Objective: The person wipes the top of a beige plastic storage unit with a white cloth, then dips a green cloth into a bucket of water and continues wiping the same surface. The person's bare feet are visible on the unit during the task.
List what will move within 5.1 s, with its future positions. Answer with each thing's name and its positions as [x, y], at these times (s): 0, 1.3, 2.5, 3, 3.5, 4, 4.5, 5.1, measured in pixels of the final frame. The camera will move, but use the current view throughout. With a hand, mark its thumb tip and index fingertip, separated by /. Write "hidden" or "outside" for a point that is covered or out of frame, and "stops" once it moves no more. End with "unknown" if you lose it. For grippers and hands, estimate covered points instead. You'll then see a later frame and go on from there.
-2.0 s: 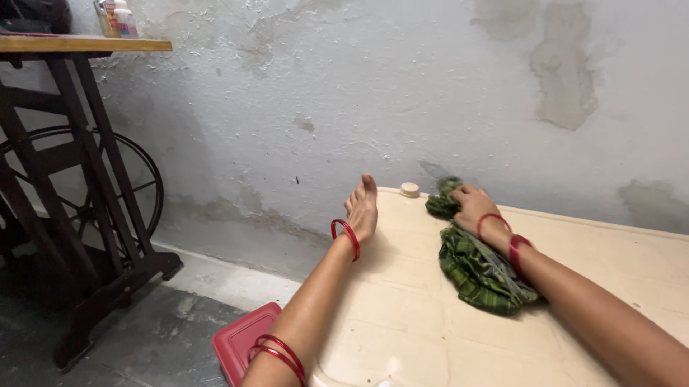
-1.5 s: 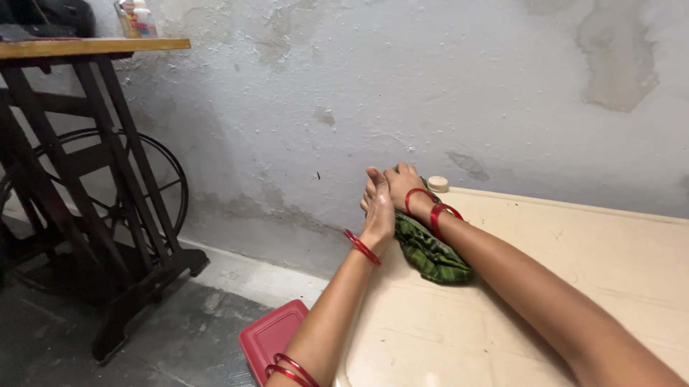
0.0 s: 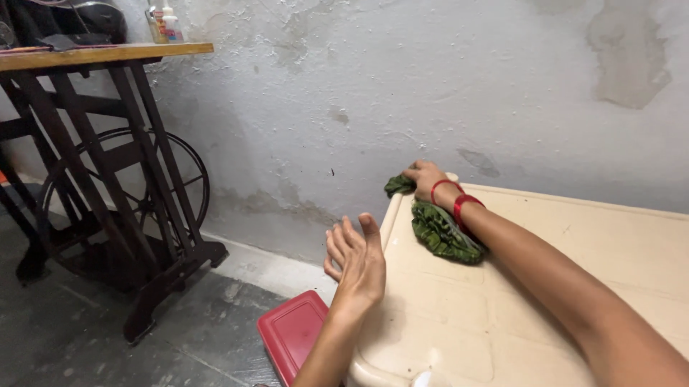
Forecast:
green plaid cloth: [437, 228] [431, 227] [551, 385] [455, 366] outside outside outside outside
left hand: [367, 222]/[342, 221] [375, 224]/[334, 224] [290, 268]/[313, 249] [248, 319]/[265, 276] [262, 306]/[317, 268] [344, 280]/[380, 257] [624, 287]/[581, 290] [642, 309]/[611, 326]
right hand: [417, 193]/[400, 175] [415, 191]/[401, 174] [550, 367]/[466, 362] [355, 324]/[310, 311] outside outside/[440, 358] outside outside

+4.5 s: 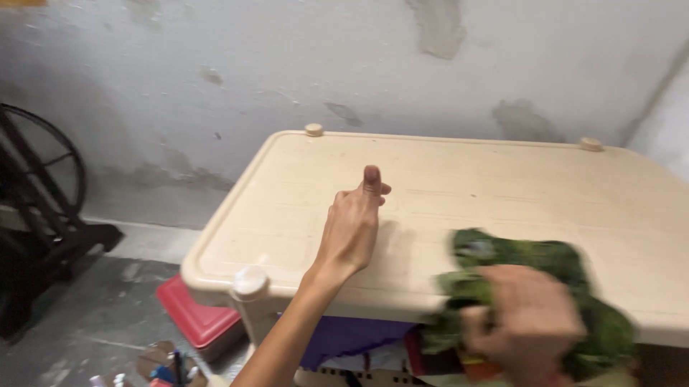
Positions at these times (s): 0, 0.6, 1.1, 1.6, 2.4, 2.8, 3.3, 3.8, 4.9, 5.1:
green plaid cloth: [527, 282] [537, 338] [518, 332] [615, 327] [496, 223] [484, 299] [447, 198] [451, 208] [403, 186] [410, 217]
left hand: [368, 171]/[384, 192] [401, 192]/[409, 216] [387, 181]/[381, 219] [427, 189]/[408, 203] [357, 188]/[331, 184] [374, 219]/[347, 195] [368, 218]/[340, 197] [367, 215]/[340, 194] [368, 189]/[303, 170] [355, 182]/[295, 169]
right hand: [488, 289]/[495, 269] [432, 292]/[442, 276] [506, 304]/[522, 285] [543, 259]/[543, 234] [495, 189]/[461, 167] [476, 262]/[425, 255] [427, 155]/[393, 154] [418, 196]/[389, 191] [352, 197]/[322, 183] [369, 246]/[332, 230]

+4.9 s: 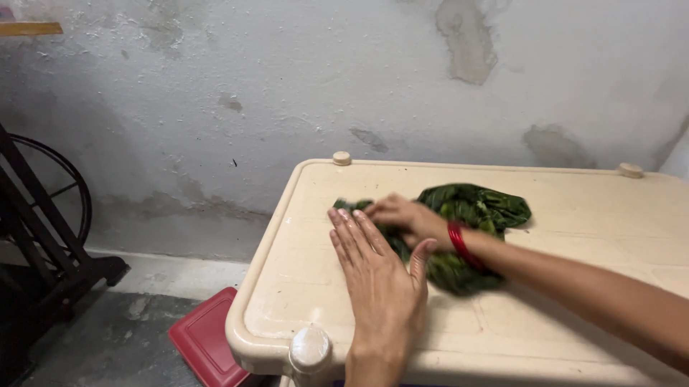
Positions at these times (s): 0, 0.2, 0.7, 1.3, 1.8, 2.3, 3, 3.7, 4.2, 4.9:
green plaid cloth: [454, 226] [476, 269] [447, 221] [608, 244] [577, 279] [515, 206] [578, 225] [470, 263] [494, 197] [359, 249]
left hand: [432, 238]/[352, 213] [422, 233]/[344, 212] [412, 233]/[336, 215] [417, 243]/[346, 225] [430, 257]/[365, 225] [429, 249]/[369, 224] [435, 251]/[370, 217] [390, 226]/[336, 203] [315, 195]/[283, 174] [314, 199]/[282, 172]
right hand: [396, 236]/[364, 220] [426, 300]/[385, 281] [397, 189]/[361, 185] [578, 204]/[565, 184] [485, 294]/[466, 272] [432, 189]/[438, 174] [500, 195]/[503, 185] [445, 275]/[433, 240] [454, 181]/[462, 162] [333, 269]/[322, 242]

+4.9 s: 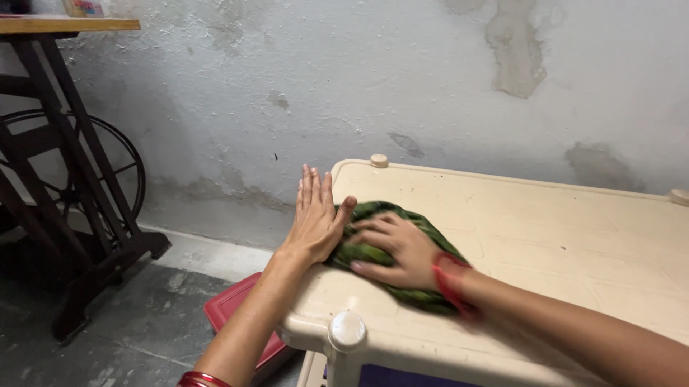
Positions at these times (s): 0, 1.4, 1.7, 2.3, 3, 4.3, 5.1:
green plaid cloth: [393, 253] [362, 237] [460, 263] [402, 204] [383, 200] [372, 174] [357, 236]
left hand: [353, 202]/[323, 174] [305, 171]/[288, 145] [336, 186]/[323, 179] [328, 192]/[312, 179] [319, 185]/[300, 191] [333, 215]/[306, 207] [244, 182]/[233, 185]
right hand: [367, 270]/[357, 243] [322, 255]/[316, 229] [459, 286]/[445, 263] [364, 212]/[362, 191] [343, 186]/[335, 168] [349, 160]/[345, 155] [319, 261]/[300, 246]

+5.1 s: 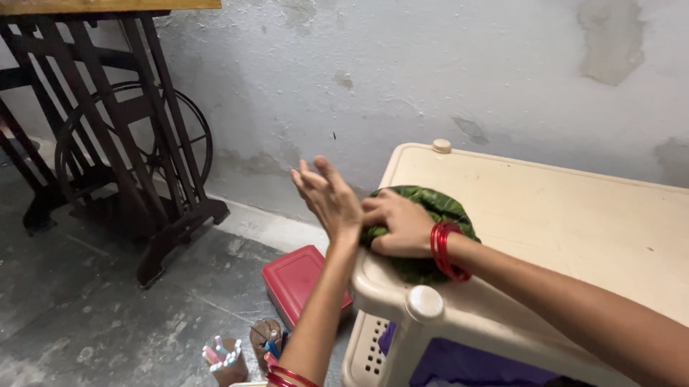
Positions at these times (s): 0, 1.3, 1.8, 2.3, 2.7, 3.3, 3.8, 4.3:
green plaid cloth: [420, 224] [424, 284] [434, 277] [625, 349] [556, 346] [416, 354] [419, 331] [429, 315]
left hand: [321, 162]/[303, 165] [330, 255]/[355, 268] [318, 245]/[346, 249] [325, 243]/[350, 248] [336, 243]/[353, 244] [336, 244]/[363, 246] [337, 245]/[364, 248] [335, 241]/[358, 243]
right hand: [380, 244]/[362, 228] [457, 304]/[439, 313] [345, 303]/[350, 273] [542, 362]/[572, 344] [426, 298]/[442, 284] [368, 326]/[375, 312] [366, 305]/[378, 294] [380, 284]/[389, 268]

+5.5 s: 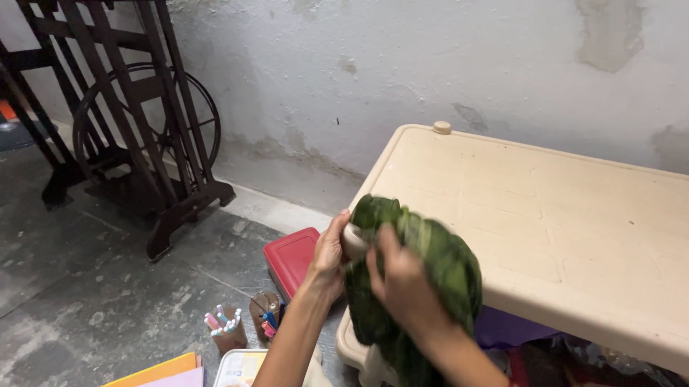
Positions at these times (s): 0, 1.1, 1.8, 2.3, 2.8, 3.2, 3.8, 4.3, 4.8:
green plaid cloth: [418, 277] [418, 273] [523, 278] [686, 363] [592, 359] outside outside outside outside
left hand: [342, 212]/[362, 219] [340, 216]/[360, 217] [417, 201]/[401, 196] [464, 219]/[416, 204] [617, 240]/[547, 210] [580, 249]/[524, 213] [527, 264]/[521, 205] [525, 268]/[516, 211] [613, 282]/[628, 212]
right hand: [369, 244]/[381, 237] [392, 216]/[404, 213] [444, 257]/[449, 245] [646, 331]/[665, 333] [565, 295]/[582, 288] outside outside [663, 319]/[683, 323] [684, 315]/outside

